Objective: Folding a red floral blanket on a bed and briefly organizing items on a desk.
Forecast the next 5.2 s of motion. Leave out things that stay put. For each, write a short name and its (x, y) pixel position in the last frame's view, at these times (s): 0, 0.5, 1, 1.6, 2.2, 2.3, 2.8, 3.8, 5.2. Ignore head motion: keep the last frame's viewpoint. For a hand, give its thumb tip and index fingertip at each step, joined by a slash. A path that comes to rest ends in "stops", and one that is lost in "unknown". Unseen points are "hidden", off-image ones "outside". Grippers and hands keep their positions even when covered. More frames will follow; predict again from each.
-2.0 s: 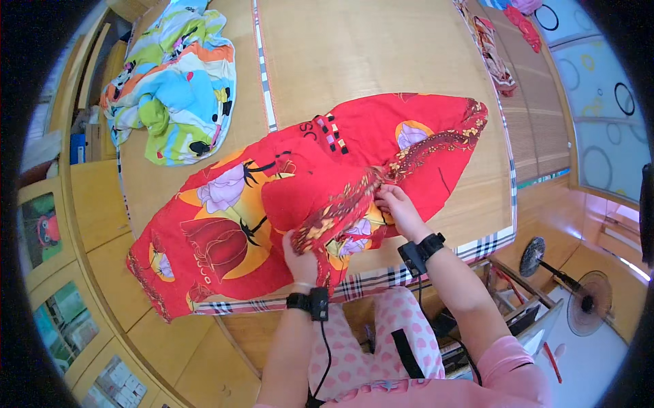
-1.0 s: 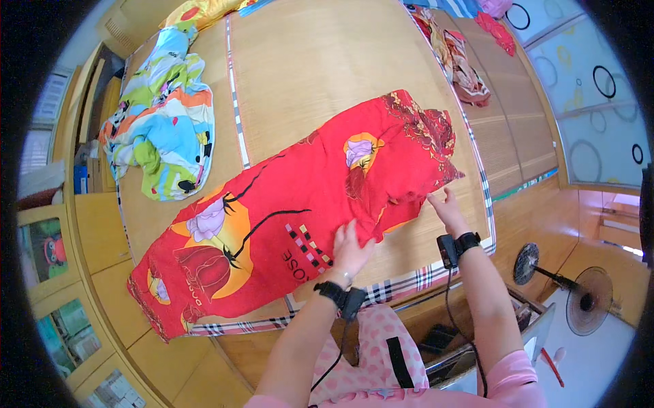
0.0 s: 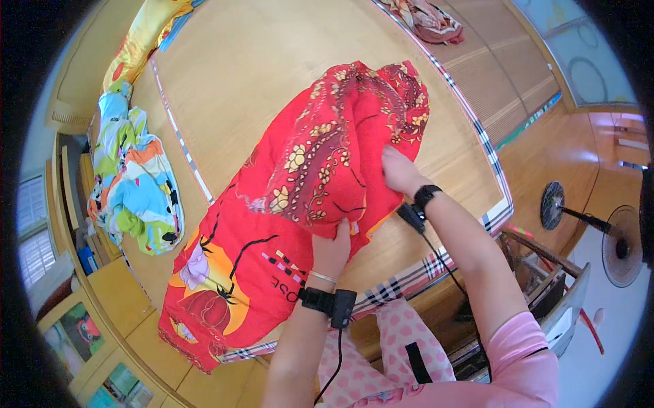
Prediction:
red floral blanket: (286, 219) (293, 201) (309, 199) (329, 197) (319, 211) (312, 212) (271, 244) (260, 270) (260, 274)
left hand: (346, 218)/(344, 211) (370, 197)/(360, 192) (399, 202)/(388, 190) (426, 202)/(413, 183) (417, 238)/(413, 213) (403, 231)/(397, 208) (257, 245)/(240, 235) (237, 270)/(231, 258) (267, 310)/(246, 294)
right hand: (386, 165)/(381, 155) (387, 165)/(388, 160) (461, 179)/(471, 165) (469, 184)/(476, 171) (449, 167)/(456, 148) (445, 182)/(450, 159) (323, 219)/(306, 199) (299, 217)/(282, 204) (298, 311)/(280, 289)

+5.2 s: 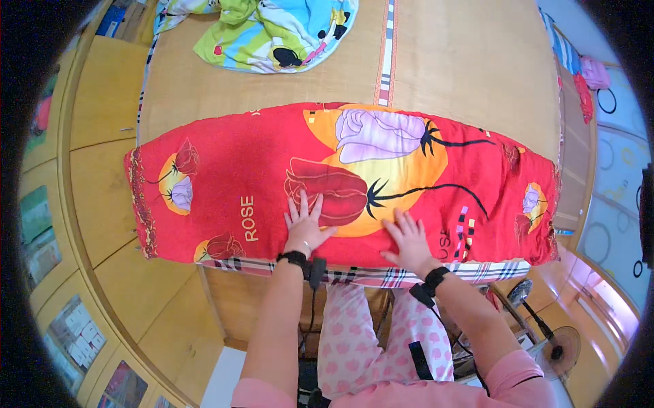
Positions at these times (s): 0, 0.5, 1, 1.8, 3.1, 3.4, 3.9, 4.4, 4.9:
red floral blanket: (368, 186) (345, 187) (341, 188) (393, 191) (461, 189) (466, 189) (469, 187) (494, 189) (508, 193)
left hand: (337, 229)/(317, 194) (261, 241)/(260, 242) (233, 245)/(227, 245) (399, 257)/(405, 240) (466, 154)/(469, 132) (470, 155)/(468, 141) (471, 180)/(478, 153) (510, 252)/(520, 233) (499, 250)/(509, 234)
right hand: (384, 251)/(386, 217) (412, 234)/(405, 210) (372, 254)/(369, 237) (476, 240)/(466, 233) (519, 159)/(520, 145) (518, 161)/(518, 156) (510, 187)/(522, 176) (544, 245)/(543, 243) (545, 249)/(543, 248)

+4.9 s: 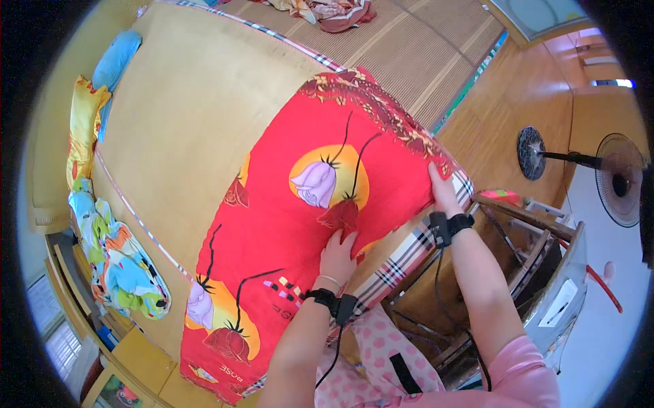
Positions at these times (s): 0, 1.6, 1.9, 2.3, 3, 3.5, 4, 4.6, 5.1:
red floral blanket: (281, 230) (291, 238) (283, 249) (247, 294) (240, 323) (245, 321) (238, 325) (246, 319) (240, 329)
left hand: (356, 257)/(350, 230) (338, 236)/(324, 209) (352, 277)/(339, 254) (308, 314)/(285, 300) (274, 333)/(268, 322) (274, 343)/(275, 336) (273, 344)/(273, 337) (295, 336)/(288, 323) (281, 356)/(276, 351)
right hand: (431, 162)/(435, 155) (414, 151)/(437, 138) (435, 177)/(426, 173) (329, 265)/(334, 225) (320, 344)/(300, 334) (360, 292)/(359, 291) (329, 308)/(323, 301) (339, 290)/(333, 282) (331, 313)/(339, 319)

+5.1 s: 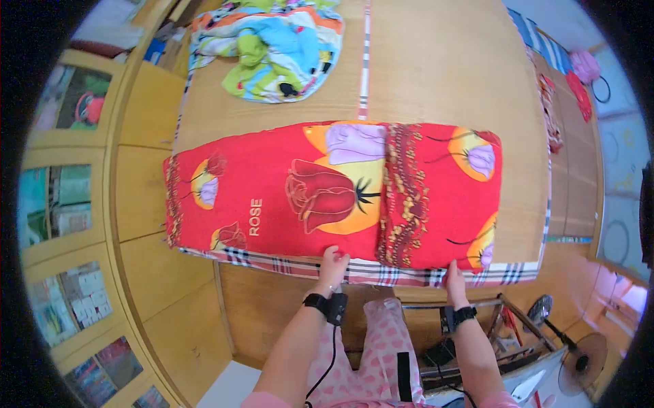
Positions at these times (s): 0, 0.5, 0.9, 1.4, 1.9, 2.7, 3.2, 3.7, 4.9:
red floral blanket: (342, 194) (290, 191) (238, 189) (244, 194) (232, 192) (331, 190) (363, 191) (357, 192) (331, 192)
left hand: (346, 254)/(335, 247) (232, 245)/(237, 246) (189, 227)/(196, 227) (191, 243)/(198, 239) (166, 227)/(170, 220) (314, 254)/(313, 234) (324, 260)/(329, 232) (296, 244)/(284, 225) (282, 221)/(279, 180)
right hand: (450, 259)/(444, 270) (311, 263)/(318, 251) (253, 229)/(243, 212) (253, 244)/(248, 233) (226, 241)/(236, 232) (333, 230)/(349, 221) (368, 245)/(378, 235) (344, 243)/(362, 219) (323, 170)/(355, 147)

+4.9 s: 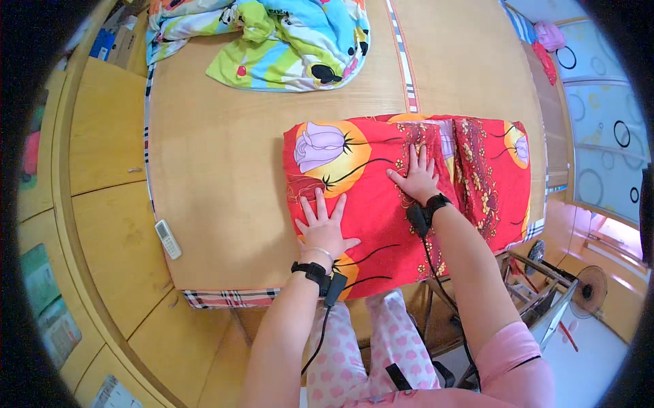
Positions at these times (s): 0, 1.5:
red floral blanket: (409, 199) (430, 195)
left hand: (357, 243)/(341, 196) (414, 258)/(415, 241)
right hand: (386, 174)/(412, 145) (475, 240)/(465, 235)

